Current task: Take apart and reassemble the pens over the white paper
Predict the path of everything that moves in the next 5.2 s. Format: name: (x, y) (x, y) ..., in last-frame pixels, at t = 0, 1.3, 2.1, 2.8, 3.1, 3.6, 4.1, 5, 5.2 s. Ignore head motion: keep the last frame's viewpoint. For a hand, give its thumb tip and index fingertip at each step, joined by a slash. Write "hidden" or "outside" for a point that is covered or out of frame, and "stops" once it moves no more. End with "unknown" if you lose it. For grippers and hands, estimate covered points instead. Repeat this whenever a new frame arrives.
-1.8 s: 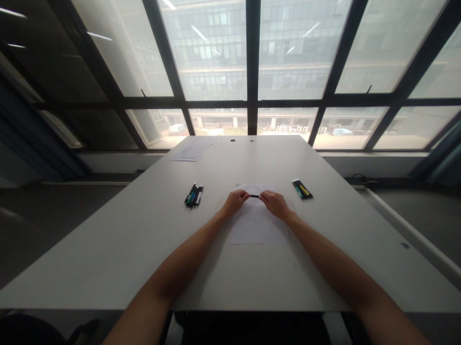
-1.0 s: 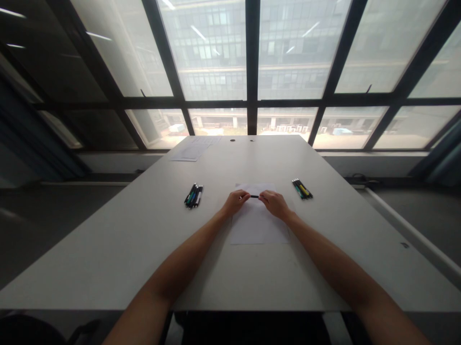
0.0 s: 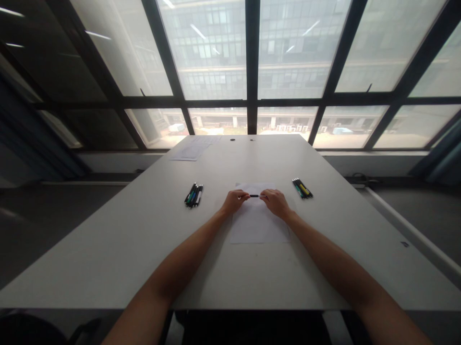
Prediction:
black and white pen: (254, 196) (259, 190) (273, 194) (275, 196) (279, 189) (280, 188) (275, 191) stops
left hand: (250, 196)/(250, 198) (250, 194)/(249, 197) (245, 190)/(247, 189) (245, 193)/(248, 193) (243, 193)/(248, 190) (247, 197)/(251, 194) (253, 206)/(255, 200) stops
right hand: (261, 197)/(261, 197) (269, 185)/(262, 187) (285, 179)/(280, 192) (283, 179)/(281, 189) (290, 179)/(277, 182) (278, 180)/(276, 186) (264, 188)/(267, 194) (260, 194)/(264, 199) (261, 191)/(266, 196)

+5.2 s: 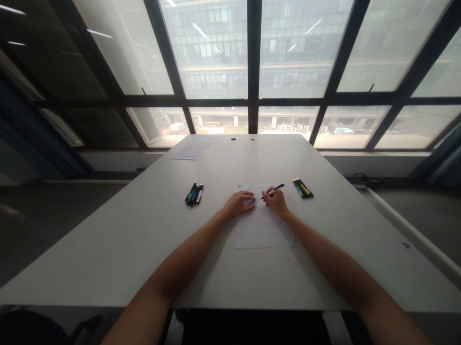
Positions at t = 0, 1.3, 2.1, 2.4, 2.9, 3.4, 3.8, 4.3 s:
black and white pen: (273, 191) (266, 192) (291, 184) (293, 184) (295, 183) (292, 187) stops
left hand: (254, 207)/(257, 201) (259, 205)/(262, 200) (249, 196)/(255, 192) stops
right hand: (262, 190)/(267, 196) (264, 195)/(261, 186) (285, 191)/(295, 172) unknown

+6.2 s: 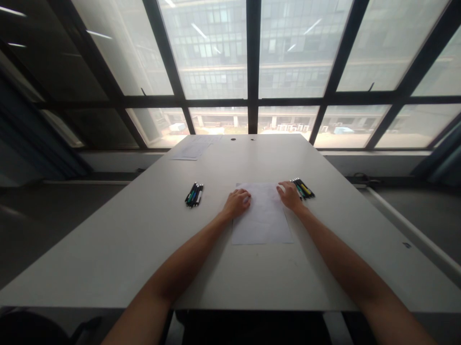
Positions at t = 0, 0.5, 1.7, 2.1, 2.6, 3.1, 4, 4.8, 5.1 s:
black pen: hidden hidden hidden hidden (191, 196) (191, 194) (192, 184) (249, 189) (255, 189)
left hand: (249, 201)/(252, 198) (249, 201)/(252, 198) (248, 197)/(251, 194) (237, 183)/(238, 183) (196, 186)/(197, 183) (191, 190)/(191, 185) (193, 181)/(190, 174) (248, 186)/(241, 178) (251, 189)/(245, 188)
right hand: (278, 187)/(277, 184) (280, 186)/(280, 183) (273, 196)/(270, 194) (273, 195)/(270, 189) (273, 196)/(271, 189) (273, 196)/(270, 189) (274, 196)/(270, 190) (272, 192)/(269, 190) (267, 197)/(265, 190)

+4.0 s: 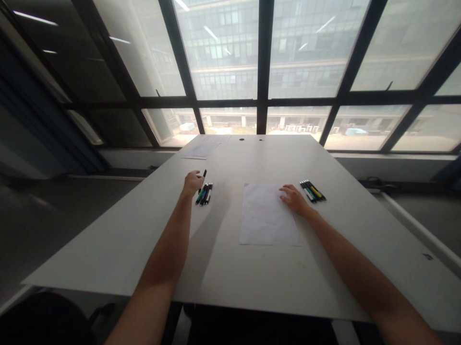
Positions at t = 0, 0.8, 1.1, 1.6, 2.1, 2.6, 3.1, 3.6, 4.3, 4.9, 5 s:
black pen: (202, 182) (258, 188) (264, 189) (267, 192) stops
left hand: (203, 179)/(200, 172) (257, 186)/(250, 178) (260, 188)/(254, 188) (262, 195)/(257, 194) (256, 191)/(255, 189) (256, 191)/(255, 190) (255, 190)/(254, 189) (255, 190)/(255, 190) stops

